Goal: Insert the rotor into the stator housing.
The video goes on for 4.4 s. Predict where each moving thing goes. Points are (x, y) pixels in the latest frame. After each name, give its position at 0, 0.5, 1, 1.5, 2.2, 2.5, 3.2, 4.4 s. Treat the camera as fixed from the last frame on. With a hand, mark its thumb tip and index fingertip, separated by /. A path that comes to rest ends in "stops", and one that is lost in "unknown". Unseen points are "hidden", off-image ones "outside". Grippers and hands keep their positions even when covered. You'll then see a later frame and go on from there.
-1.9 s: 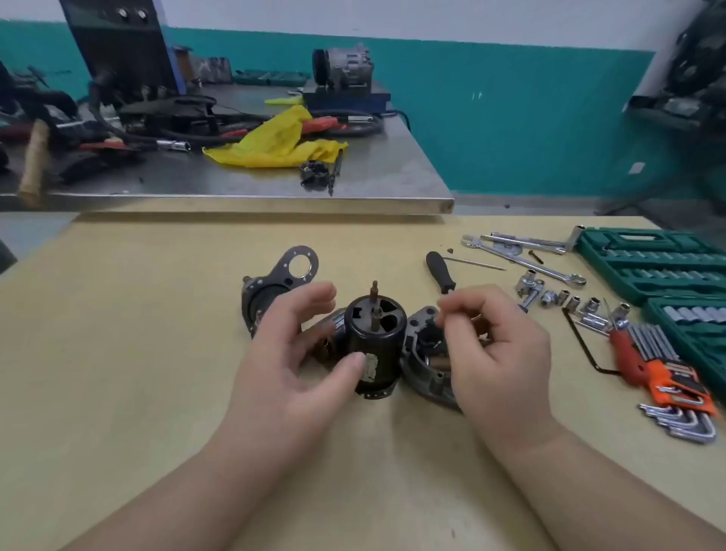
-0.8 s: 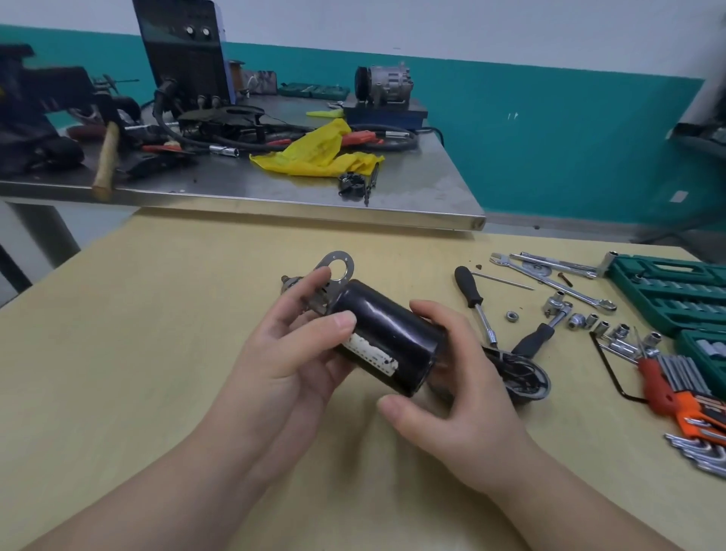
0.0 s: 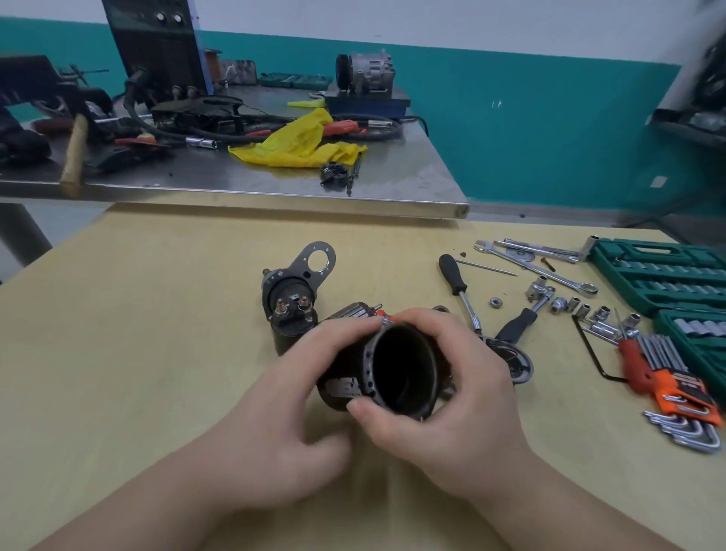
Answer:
black cylindrical stator housing: (383, 369) (316, 347) (300, 344) (262, 324) (255, 311) (254, 314) (271, 323) (283, 328)
ribbed metal rotor: (352, 315) (352, 315) (352, 315) (352, 315) (336, 333) (330, 342) (313, 359) (276, 346)
left hand: (342, 418)/(376, 323) (363, 386)/(322, 311) (348, 362)/(298, 295) (320, 347)/(260, 287) (306, 339)/(251, 284) (311, 339)/(256, 284) (322, 352)/(278, 299) (326, 362)/(290, 306)
right hand: (358, 400)/(387, 323) (392, 358)/(398, 302) (435, 346)/(400, 325) (402, 293)/(390, 298) (378, 291)/(386, 301) (368, 283)/(383, 299) (369, 318)/(362, 320) (365, 269)/(364, 280)

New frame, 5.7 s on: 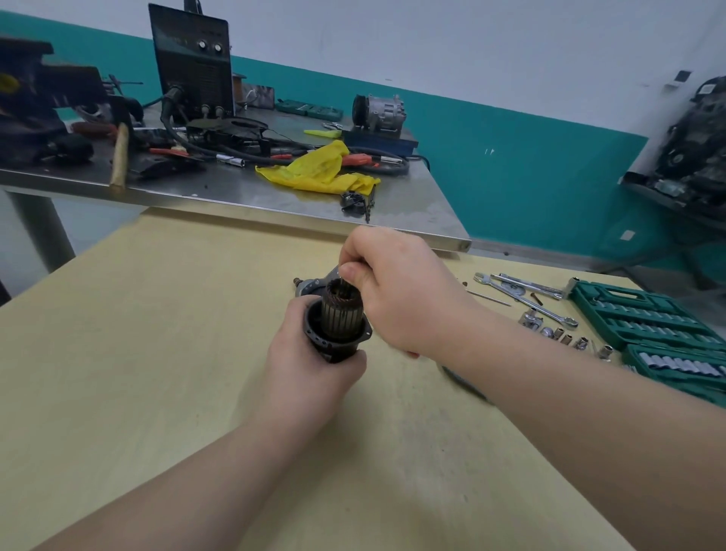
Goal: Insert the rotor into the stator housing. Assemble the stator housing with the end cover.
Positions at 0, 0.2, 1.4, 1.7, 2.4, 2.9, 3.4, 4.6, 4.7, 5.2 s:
black cylindrical stator housing: (337, 339) (337, 339) (365, 374) (357, 370) (351, 364) (362, 368) (358, 356) (407, 253) (411, 248) (385, 257)
ribbed metal rotor: (343, 311) (341, 312) (372, 329) (362, 323) (360, 320) (367, 338) (356, 349) hidden hidden hidden
left hand: (359, 355)/(337, 313) (357, 355)/(336, 312) (380, 408)/(377, 358) (381, 393)/(371, 337) (369, 389)/(368, 334) (381, 401)/(378, 346) (372, 399)/(373, 336) (323, 306)/(328, 309) (331, 315)/(332, 307) (343, 317)/(337, 289)
right hand: (345, 264)/(347, 273) (343, 266)/(344, 274) (368, 267)/(373, 283) (388, 278)/(390, 295) (394, 280)/(395, 292) (373, 294)/(374, 306) (422, 258)/(428, 278) (397, 273)/(409, 253) (402, 267)/(416, 242) (380, 273)/(394, 255)

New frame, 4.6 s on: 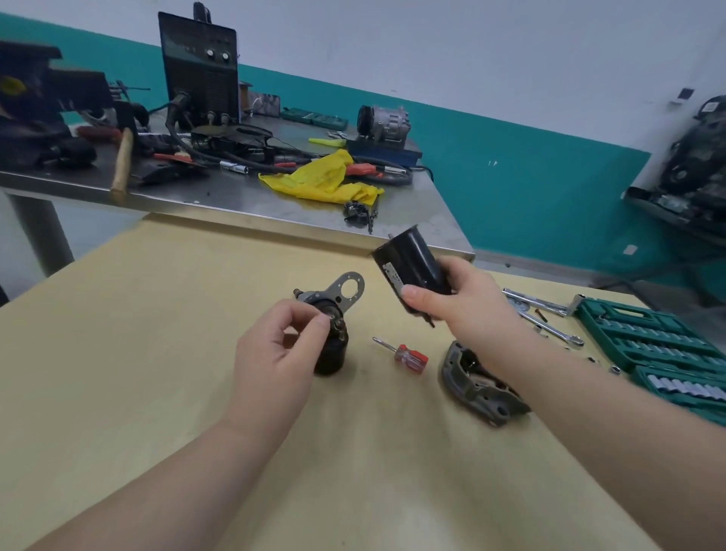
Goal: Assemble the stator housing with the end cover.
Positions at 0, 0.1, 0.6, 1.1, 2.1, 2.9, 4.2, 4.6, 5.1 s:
black cylindrical stator housing: (412, 270) (415, 264) (388, 270) (383, 275) (396, 280) stops
pinion drive assembly with metal plate: (328, 300) (328, 300) (328, 300) (328, 300) (321, 298) (413, 327) (349, 348) (325, 334) (315, 325)
gray cast end cover: (481, 387) (481, 387) (481, 387) (481, 387) (481, 387) (481, 387) (450, 377) (368, 361) (377, 364)
copper-colored plunger: hidden hidden hidden hidden hidden hidden (453, 384) (371, 365) (367, 361)
left hand: (323, 322)/(328, 325) (331, 331)/(332, 323) (343, 332)/(338, 304) (337, 327)/(334, 306) (331, 328)/(338, 317) (357, 334)/(331, 275) (335, 343)/(340, 332) (301, 312)/(329, 316) (296, 302)/(330, 302)
right hand: (400, 289)/(413, 267) (405, 281)/(420, 256) (382, 286)/(396, 267) (377, 290)/(394, 274) (345, 267)/(341, 282) (411, 248)/(415, 270) (425, 397)/(439, 345) (348, 375)/(371, 327) (403, 347)/(401, 354)

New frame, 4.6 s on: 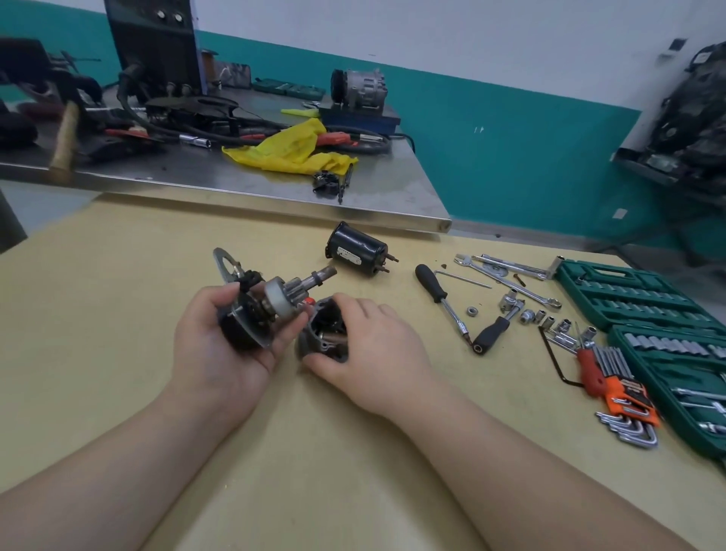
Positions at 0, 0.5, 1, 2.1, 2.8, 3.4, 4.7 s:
pinion drive assembly with metal plate: (267, 307) (259, 297) (260, 301) (251, 297) (284, 323) (265, 313) (239, 313)
gray cast end cover: (327, 334) (338, 337) (338, 337) (343, 324) (400, 276) (432, 287) (440, 287)
black forked lever: hidden (349, 323) (399, 284) hidden (380, 309) stops
wire coil spring: hidden hidden (414, 309) hidden (406, 327) stops
copper-colored plunger: (332, 339) (327, 334) (327, 334) (327, 334) (327, 334) (327, 334) (381, 358)
left hand: (247, 285)/(275, 288) (234, 273)/(286, 275) (226, 276)/(288, 276) (219, 272)/(283, 276) (258, 301)/(302, 292) (242, 290)/(285, 282) (233, 288)/(273, 281)
right hand: (306, 350)/(333, 299) (366, 318)/(365, 326) (430, 281)/(421, 294) (345, 331)/(363, 291) (403, 280)/(424, 268) (402, 284)/(416, 257) (372, 375)/(370, 352)

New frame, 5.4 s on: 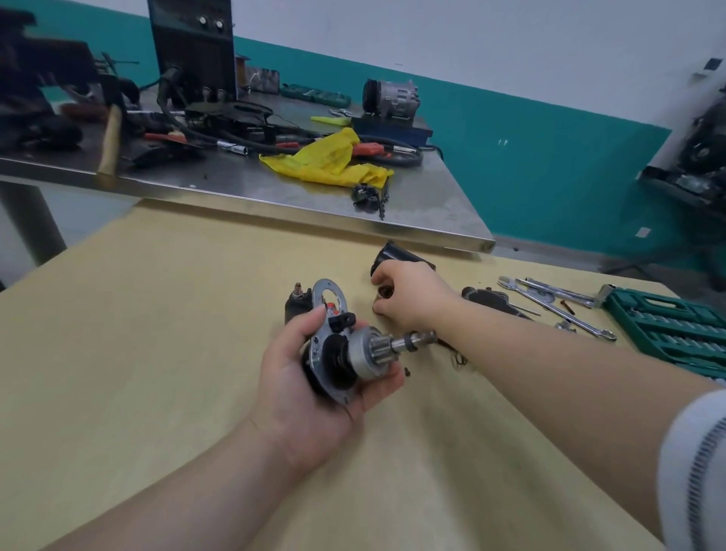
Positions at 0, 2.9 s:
pinion drive assembly with metal plate: (352, 354) (390, 410)
copper-colored plunger: (385, 292) (409, 312)
left hand: (338, 310)/(364, 326) (406, 347)/(421, 363)
right hand: (374, 300)/(371, 278) (446, 372)/(443, 370)

